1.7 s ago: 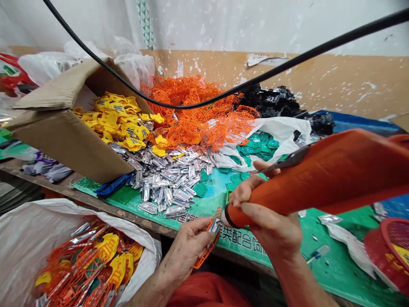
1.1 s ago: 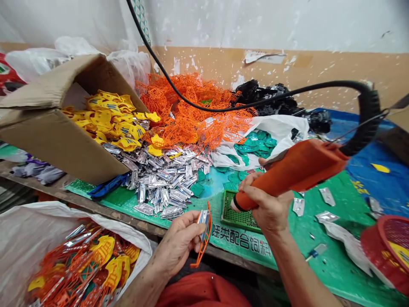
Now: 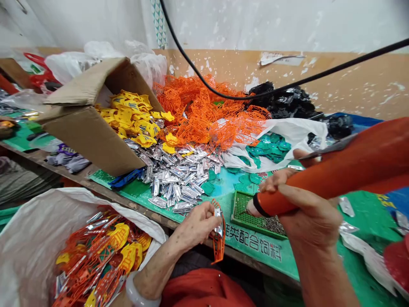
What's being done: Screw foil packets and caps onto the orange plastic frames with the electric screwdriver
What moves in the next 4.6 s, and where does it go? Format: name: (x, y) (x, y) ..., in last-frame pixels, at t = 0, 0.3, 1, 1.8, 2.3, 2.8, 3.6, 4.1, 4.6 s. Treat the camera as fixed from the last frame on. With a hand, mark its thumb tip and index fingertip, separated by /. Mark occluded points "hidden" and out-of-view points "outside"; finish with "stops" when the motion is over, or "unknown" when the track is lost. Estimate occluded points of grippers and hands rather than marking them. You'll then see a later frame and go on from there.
orange electric screwdriver: (339, 173) (316, 177) (303, 171) (303, 177) (319, 186) (346, 154) (381, 172) outside outside
orange plastic frame with green center: (219, 232) (218, 232) (218, 234) (220, 237) (221, 232) (206, 227) (186, 218) (200, 228) (216, 222)
silver foil packet: hidden hidden hidden hidden hidden hidden (199, 183) (211, 231) (221, 217)
left hand: (220, 217)/(217, 218) (220, 216)/(216, 219) (222, 216)/(219, 220) (226, 216)/(219, 219) (226, 216)/(222, 222) (196, 216)/(201, 205) (175, 197)/(188, 199) (193, 199)/(205, 209) (200, 202)/(196, 188)
right hand: (278, 185)/(292, 163) (261, 199)/(277, 171) (242, 198)/(255, 161) (231, 204)/(236, 195) (252, 209)/(268, 176) (282, 176)/(370, 152) (204, 187)/(202, 189) (210, 226)/(211, 211) (222, 218)/(213, 220)

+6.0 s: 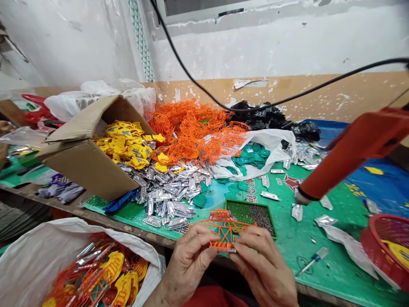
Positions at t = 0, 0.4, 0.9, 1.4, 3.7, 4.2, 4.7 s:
orange electric screwdriver: (348, 153) (348, 153) (348, 153) (348, 153) (348, 153) (309, 131) (292, 132)
orange plastic frame with green center: (221, 233) (228, 244) (227, 241) (226, 242) (212, 257) (212, 249) (212, 242)
silver foil packet: (225, 250) (225, 269) (225, 266) (223, 263) (213, 243) (212, 239) (212, 235)
left hand: (216, 247)/(225, 242) (221, 270)/(234, 255) (222, 268)/(229, 253) (223, 267)/(228, 259) (217, 252)/(221, 260) unknown
right hand: (238, 252)/(232, 251) (242, 270)/(237, 268) (239, 267)/(237, 269) (240, 266)/(236, 262) unknown

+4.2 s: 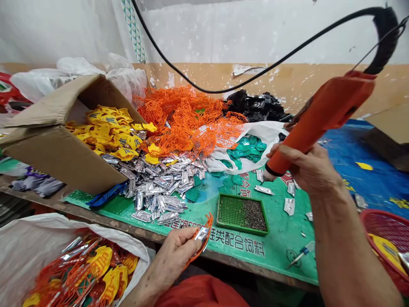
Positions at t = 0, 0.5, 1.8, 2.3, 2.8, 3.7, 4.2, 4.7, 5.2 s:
orange electric screwdriver: (316, 122) (302, 121) (256, 170) (254, 171) (270, 161) (236, 174) (233, 177) (243, 182) hidden
orange plastic frame with green center: (202, 247) (202, 239) hidden (203, 240) (202, 240) (202, 240) (202, 241) (205, 242) (203, 238)
silver foil packet: (203, 236) (203, 232) hidden (203, 229) (203, 229) (205, 228) (205, 229) (207, 230) (201, 226)
right hand: (280, 143)/(275, 136) (271, 158)/(270, 131) (232, 183)/(239, 182) (229, 184)/(236, 183) (242, 178)/(254, 160) (225, 193)/(238, 164) (220, 199)/(226, 198) (219, 204)/(226, 196) (231, 198)/(243, 171)

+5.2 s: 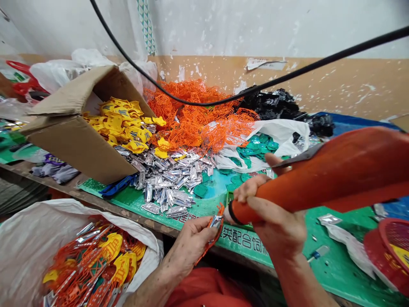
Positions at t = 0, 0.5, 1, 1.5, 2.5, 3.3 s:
orange electric screwdriver: (323, 177) (291, 176) (284, 177) (282, 176) (314, 183) (305, 182)
orange plastic frame with green center: (212, 233) (210, 229) (212, 229) (210, 224) (214, 228) (215, 229)
right hand: (249, 197)/(262, 169) (245, 185)/(260, 165) (243, 183)/(253, 171) (240, 185)/(248, 183) (253, 200)/(270, 168) (244, 202)/(261, 165)

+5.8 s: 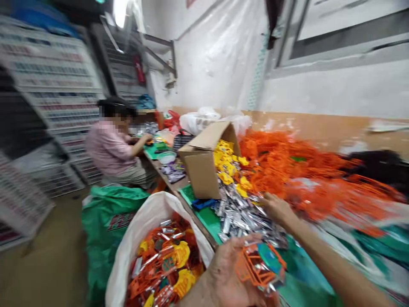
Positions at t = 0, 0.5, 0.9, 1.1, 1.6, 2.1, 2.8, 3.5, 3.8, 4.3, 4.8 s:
orange plastic frame with green center: (261, 264) (247, 249) (264, 262) (272, 293) (260, 286) (266, 295) (266, 298) (294, 295) outside outside outside
yellow plastic cap: hidden hidden (267, 205) (286, 247) (286, 249) (276, 242) (284, 236) (306, 289) outside outside outside
left hand: (248, 236)/(263, 241) (226, 225)/(243, 233) (262, 263)/(260, 245) (267, 266)/(271, 261) (275, 269)/(274, 261) (268, 265)/(271, 263) (269, 267)/(272, 268) outside/(316, 288) outside outside outside

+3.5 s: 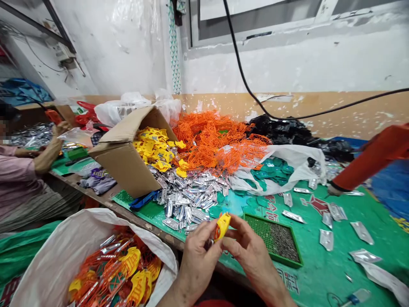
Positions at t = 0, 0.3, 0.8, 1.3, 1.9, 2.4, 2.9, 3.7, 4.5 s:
orange plastic frame with green center: (215, 236) (228, 244) (226, 246) (224, 245) (226, 241) (226, 240) (228, 245) (227, 297) (228, 289)
yellow plastic cap: (222, 227) (248, 241) (255, 254) (253, 252) (253, 253) (252, 253) (242, 251) (234, 255) (233, 250)
left hand: (224, 237)/(227, 222) (227, 263)/(244, 232) (232, 277)/(256, 247) (232, 278)/(255, 247) (238, 274)/(260, 251) (235, 274)/(257, 246) (243, 273)/(252, 252) (227, 238)/(238, 263) (239, 250)/(241, 256)
right hand: (223, 235)/(223, 214) (250, 265)/(246, 219) (256, 288)/(252, 231) (253, 285)/(249, 231) (249, 287)/(253, 232) (244, 283)/(253, 233) (244, 268)/(243, 228) (239, 249)/(238, 249) unknown

